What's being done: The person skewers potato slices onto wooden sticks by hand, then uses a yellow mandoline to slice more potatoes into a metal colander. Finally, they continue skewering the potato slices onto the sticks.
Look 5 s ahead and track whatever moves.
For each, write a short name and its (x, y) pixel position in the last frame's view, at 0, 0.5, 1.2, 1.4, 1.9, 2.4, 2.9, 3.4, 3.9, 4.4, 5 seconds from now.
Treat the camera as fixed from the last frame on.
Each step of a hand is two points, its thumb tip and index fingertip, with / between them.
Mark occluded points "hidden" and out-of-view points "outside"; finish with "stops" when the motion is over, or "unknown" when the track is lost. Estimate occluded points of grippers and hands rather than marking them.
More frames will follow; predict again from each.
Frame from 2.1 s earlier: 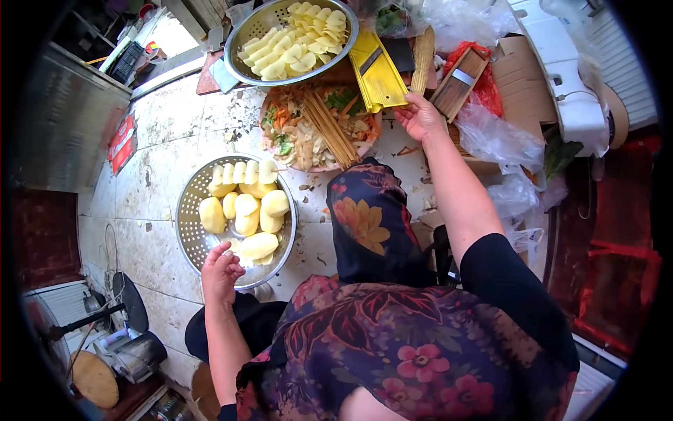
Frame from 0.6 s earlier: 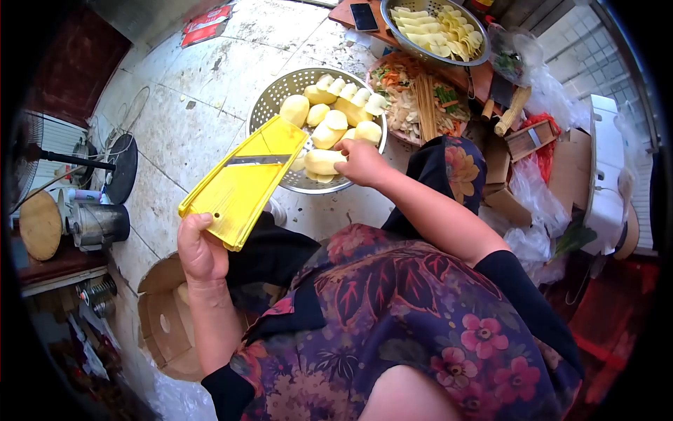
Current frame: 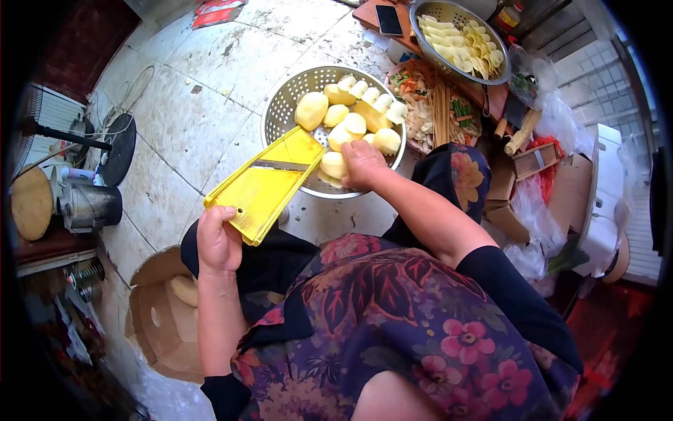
yellow mandoline slicer: (265, 185) (262, 185) (274, 195) (271, 197) (265, 200) (262, 199) (266, 199) stops
peeled potato: (336, 165) (337, 167) (345, 164) (344, 166) (334, 164) (324, 152) (319, 155) (324, 154) (299, 176) (323, 153) (295, 180)
left hand: (227, 208)/(239, 183) (220, 205)/(235, 179) (237, 208)/(255, 179) (242, 204)/(256, 179) (243, 203)/(247, 182) (242, 202)/(245, 178) (244, 201)/(243, 174) (247, 205)/(244, 178) stops
right hand: (346, 177)/(346, 154) (342, 181)/(352, 159) (356, 156)/(338, 158) (353, 154)/(336, 166) (332, 152)/(333, 163) (323, 152)/(329, 138) (313, 154)/(324, 139) (315, 151)/(329, 142) (292, 181)/(302, 154) (311, 151)/(328, 141) (287, 182)/(306, 156)

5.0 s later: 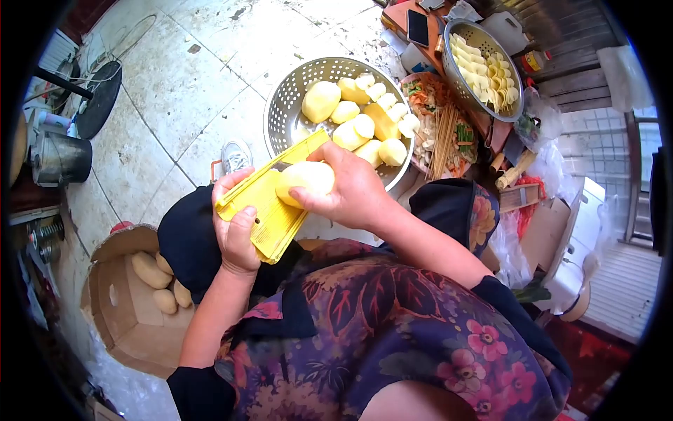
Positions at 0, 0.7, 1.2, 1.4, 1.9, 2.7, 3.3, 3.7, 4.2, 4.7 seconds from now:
peeled potato: (305, 183) (308, 176) (314, 171) (325, 159) (302, 181) (306, 182) (327, 153) stops
right hand: (297, 186)/(319, 157) (297, 182)/(322, 157) (301, 175)/(325, 153) (311, 158)/(335, 143) (293, 196)/(312, 163) (292, 199)/(316, 166) (315, 150)/(339, 142) (309, 158)/(331, 148) (313, 149)/(335, 144) (310, 150)/(335, 148)

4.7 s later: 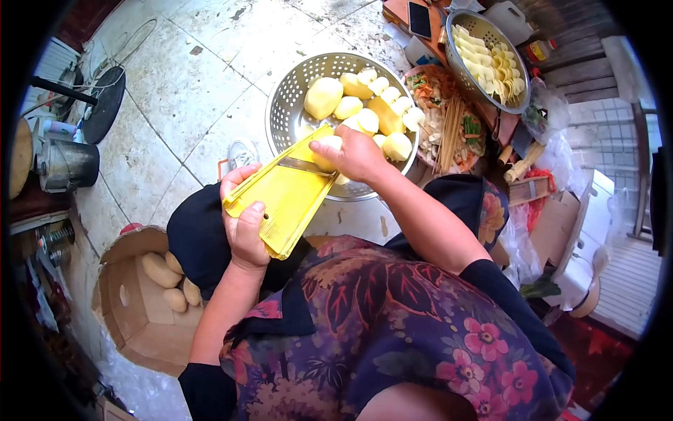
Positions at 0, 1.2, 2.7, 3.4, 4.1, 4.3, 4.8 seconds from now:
yellow mandoline slicer: (281, 192) (283, 191) (286, 190) (287, 188) (292, 185) stops
peeled potato: (327, 152) (327, 149) (333, 150) (309, 175) (326, 155) (312, 166) (328, 153)
left hand: (258, 206)/(255, 165) (259, 202)/(258, 165) (259, 199)/(261, 164) (263, 197)/(262, 161) (264, 193)/(264, 153) stops
right hand: (312, 147)/(338, 144) (313, 144)/(340, 143) (332, 160)/(335, 139) (315, 198)/(308, 163) (328, 155)/(330, 139) (318, 175)/(318, 151) (328, 154)/(337, 144)

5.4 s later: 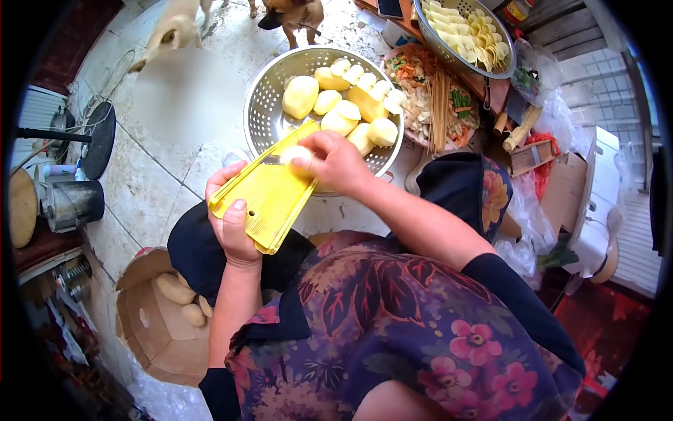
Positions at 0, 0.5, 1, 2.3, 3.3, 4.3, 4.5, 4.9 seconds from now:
peeled potato: (296, 159) (278, 182) (276, 183) (283, 166) (292, 160) (284, 171) (313, 151) (313, 148)
right hand: (294, 163)/(304, 149) (282, 193)/(285, 169) (279, 195)/(281, 171) (288, 167)/(296, 156) (296, 159)/(301, 150) (290, 171)/(296, 168) (308, 150)/(312, 150) (317, 143)/(317, 145)

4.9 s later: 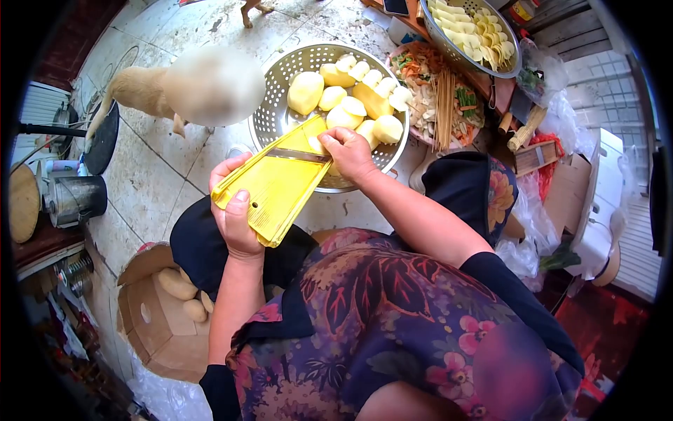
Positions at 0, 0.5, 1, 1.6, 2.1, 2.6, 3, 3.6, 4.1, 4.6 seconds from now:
peeled potato: (318, 144) (298, 157) (267, 228) (234, 38) hidden hidden hidden hidden hidden hidden
peeled potato: (346, 114) (346, 114) (346, 114) (346, 114) (340, 120) (345, 113) (351, 120) (338, 139) (339, 134) (333, 124)
right hand: (322, 140)/(322, 141) (306, 156)/(303, 147) (263, 248)/(260, 217) (258, 60)/(274, 49) (342, 130)/(333, 117) (345, 125)/(341, 110) (355, 128)/(354, 106) (341, 155)/(337, 119) (334, 158)/(337, 117) (324, 142)/(326, 109)

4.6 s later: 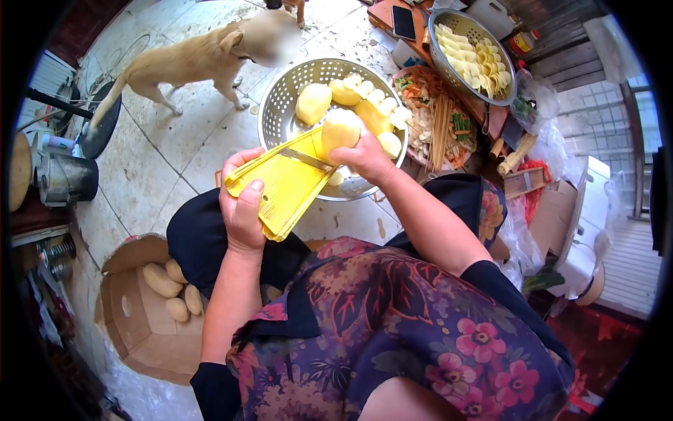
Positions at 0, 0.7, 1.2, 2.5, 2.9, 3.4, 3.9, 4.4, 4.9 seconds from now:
peeled potato: (341, 134) (342, 147) (328, 163) (320, 165) (313, 170) (326, 154) (332, 143) (321, 153) (307, 174)
right hand: (331, 150)/(334, 120) (346, 162)/(348, 133) (328, 178)/(333, 141) (321, 188)/(319, 144) (317, 195)/(311, 149) (323, 171)/(328, 138) (324, 153)/(333, 135) (313, 166)/(321, 139) (307, 195)/(308, 153)

